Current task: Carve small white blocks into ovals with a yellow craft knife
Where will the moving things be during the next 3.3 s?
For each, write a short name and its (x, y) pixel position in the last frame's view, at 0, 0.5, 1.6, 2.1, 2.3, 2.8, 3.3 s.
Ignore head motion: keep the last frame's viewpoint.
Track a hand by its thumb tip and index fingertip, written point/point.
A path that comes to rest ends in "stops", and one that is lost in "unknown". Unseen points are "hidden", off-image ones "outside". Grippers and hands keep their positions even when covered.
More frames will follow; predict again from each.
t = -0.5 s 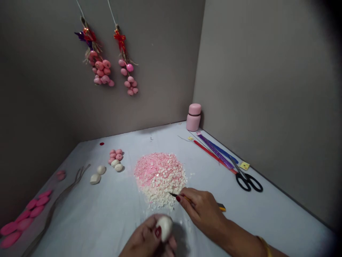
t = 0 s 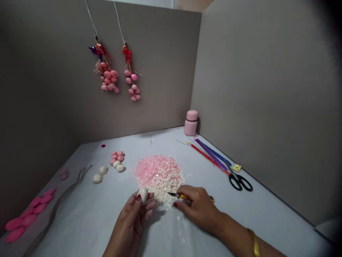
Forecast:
white carved oval block: (143, 195) (134, 190) (154, 211) (148, 210) (145, 209) (140, 208) (134, 208)
yellow craft knife: (191, 198) (186, 191) hidden hidden (173, 201) (174, 201) (175, 204)
left hand: (144, 195)/(146, 192) (135, 195)/(138, 189) (157, 212)/(158, 204) unknown
right hand: (172, 205)/(179, 206) (170, 193)/(173, 193) (166, 202)/(164, 209) unknown

